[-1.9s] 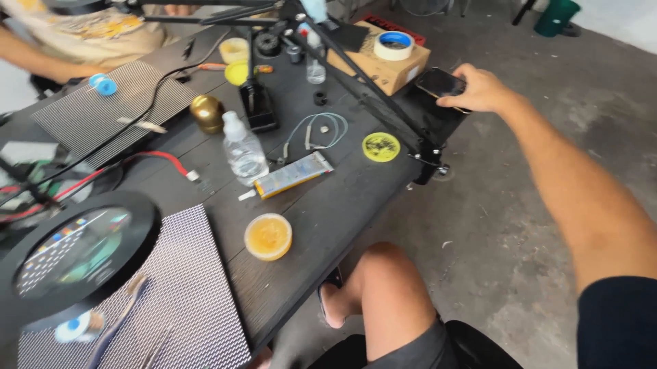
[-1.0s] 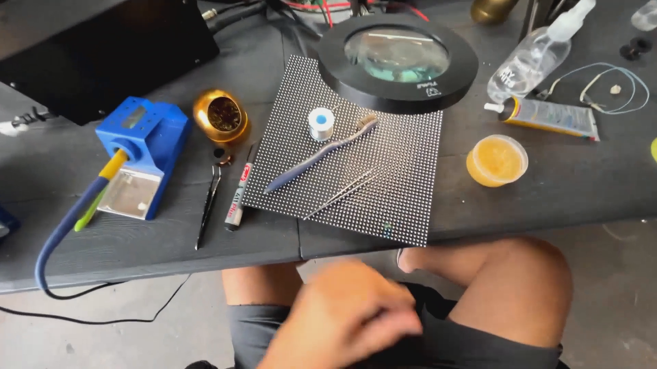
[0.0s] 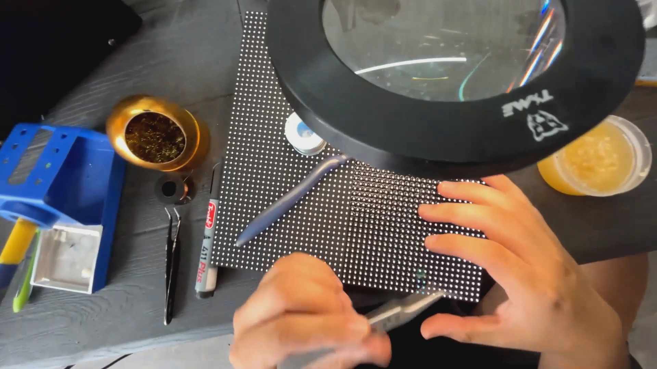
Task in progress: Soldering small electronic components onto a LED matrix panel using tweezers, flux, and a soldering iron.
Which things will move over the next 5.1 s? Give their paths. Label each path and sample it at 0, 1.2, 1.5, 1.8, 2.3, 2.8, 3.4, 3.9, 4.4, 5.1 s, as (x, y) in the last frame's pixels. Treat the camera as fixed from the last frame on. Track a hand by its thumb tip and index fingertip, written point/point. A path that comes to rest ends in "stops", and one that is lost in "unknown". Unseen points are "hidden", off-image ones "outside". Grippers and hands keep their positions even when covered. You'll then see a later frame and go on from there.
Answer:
silver tweezers: (388, 317) (401, 296) (403, 296) (404, 295) (404, 296) (421, 314) (404, 295) stops
left hand: (386, 340)/(360, 328) (409, 296)/(411, 310) (409, 295)/(413, 309) (410, 295)/(415, 308) (408, 298)/(414, 310) (409, 311)/(427, 312) (401, 299)/(406, 321) (406, 297)/(407, 316) (403, 307)/(402, 323) (401, 307)/(403, 321)
right hand: (421, 333)/(430, 247) (433, 320)/(440, 244) (433, 319)/(438, 245) (433, 319)/(439, 244) (430, 320)/(439, 244) (458, 289)/(447, 271) (480, 260)/(480, 242) (488, 260)/(507, 262) (485, 261)/(505, 271) (481, 334)/(476, 306)

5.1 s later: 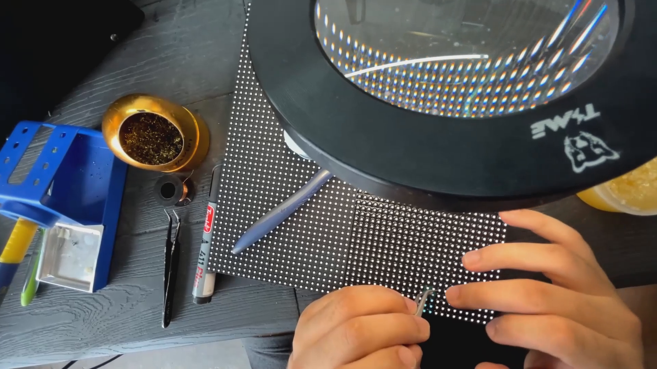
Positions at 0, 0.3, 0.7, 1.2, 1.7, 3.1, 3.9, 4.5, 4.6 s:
silver tweezers: (421, 307) (420, 308) (421, 309) (421, 309) (422, 308) (418, 311) (307, 244) (285, 223) (285, 223)
blue and white solder wire spool: (295, 147) (295, 147) (295, 147) (295, 147) (295, 147) (295, 147) (295, 147) (311, 163) (312, 161)
left hand: (413, 341)/(415, 358) (414, 341)/(415, 357) (414, 341)/(416, 357) (416, 340)/(414, 358) (417, 340)/(415, 356) (408, 351)/(406, 367) (266, 343)/(243, 364) (331, 201)/(298, 148) (331, 198)/(305, 158)
right hand: outside/(500, 338) outside/(495, 337) outside/(492, 336) outside/(493, 336) outside/(491, 333) outside/(486, 334) outside/(578, 322) outside outside

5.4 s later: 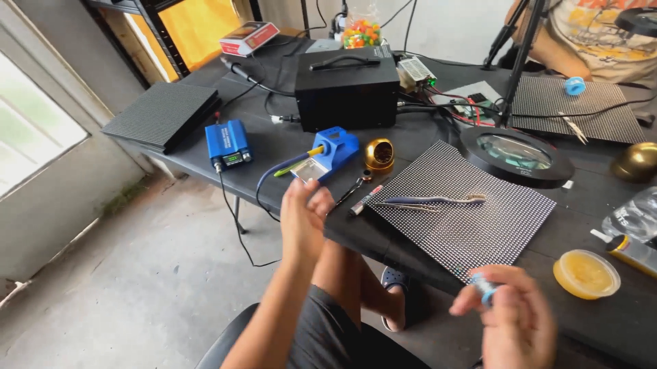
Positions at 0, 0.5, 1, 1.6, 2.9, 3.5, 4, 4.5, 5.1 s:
blue and white solder wire spool: (483, 289) (543, 281) (538, 266) (531, 266) (518, 267) (517, 270) (541, 279) (553, 286) (551, 288)
blue and yellow soldering iron: (306, 155) (284, 161) (400, 202) (366, 150) (395, 250) (395, 253) (453, 284) (477, 285) (477, 285)
left hand: (300, 186)/(307, 184) (258, 163)/(267, 159) (386, 178)/(377, 164) (388, 132)/(390, 135) (402, 209)/(407, 210) (403, 211)/(407, 213) (463, 253)/(467, 254) (495, 256)/(499, 257) (491, 254)/(499, 257)
right hand: (504, 292)/(485, 280) (534, 275)/(542, 275) (527, 252)/(533, 253) (518, 244)/(524, 246) (498, 249)/(502, 246) (496, 253)/(500, 246) (529, 256)/(532, 253) (543, 263)/(544, 258) (543, 265)/(543, 259)

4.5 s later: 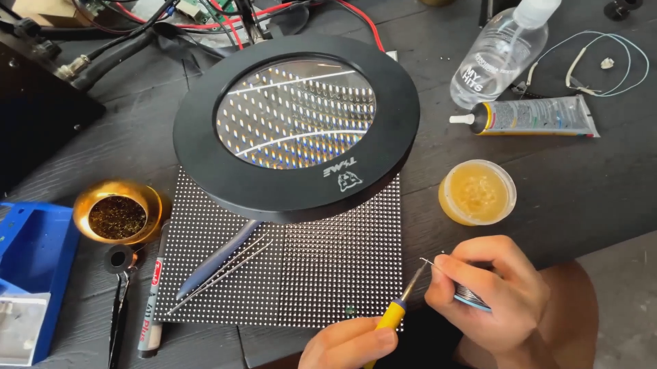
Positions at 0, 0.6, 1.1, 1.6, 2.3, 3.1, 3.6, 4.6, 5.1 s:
blue and white solder wire spool: (472, 294) (470, 294) (469, 294) (467, 294) (472, 292) (467, 319) (442, 342) (451, 343) (449, 342)
blue and yellow soldering iron: (381, 331) (380, 330) (381, 329) (381, 328) (380, 326) outside outside outside outside
left hand: (388, 356)/(392, 340) (381, 359)/(393, 335) (381, 358)/(393, 333) (372, 363)/(393, 332) outside/(381, 333) outside outside outside outside
right hand: (440, 261)/(441, 258) (441, 258)/(439, 256) (440, 256)/(439, 256) (439, 256)/(438, 256) (443, 258)/(444, 255) (430, 292)/(444, 284) (403, 325)/(422, 314) (408, 323)/(421, 319) (407, 321)/(418, 317)

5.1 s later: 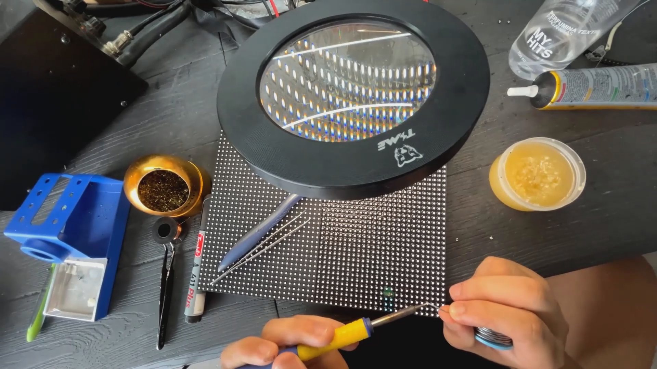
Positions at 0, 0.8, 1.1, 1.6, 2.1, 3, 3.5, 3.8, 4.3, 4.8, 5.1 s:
blue and white solder wire spool: (494, 335) (491, 334) (490, 334) (491, 335) (491, 335) (487, 335) (490, 336) (497, 341) (493, 350) (471, 328) (467, 327)
blue and yellow soldering iron: (307, 350) (306, 349) (305, 350) (304, 350) (305, 351) (304, 351) (303, 351) (272, 356) (313, 356) (337, 346) (339, 339)
left hand: (274, 358)/(272, 351) (275, 357)/(271, 352) (273, 359)/(270, 352) (274, 358)/(271, 352) (271, 360)/(272, 352) (269, 358)/(270, 351) (270, 359)/(268, 351) outside/(249, 350) (322, 368)/outside (344, 339)/(334, 345) (341, 340)/(338, 341)
right hand: (446, 309)/(459, 305) (446, 307)/(459, 303) (444, 308)/(458, 305) (444, 308)/(458, 305) (446, 311)/(459, 306) (444, 311)/(457, 304) (447, 314)/(460, 305) (460, 320)/(485, 314) (461, 340)/(472, 328) (446, 332)/(447, 316) (444, 335)/(460, 324)

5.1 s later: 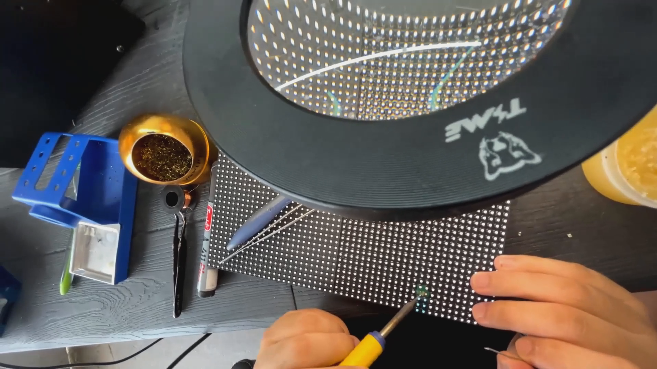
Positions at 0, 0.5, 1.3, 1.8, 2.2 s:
blue and white solder wire spool: (534, 358) (525, 355) (514, 344) stops
left hand: (363, 364)/(359, 352) (372, 363)/(375, 368) (367, 347)/(364, 351) stops

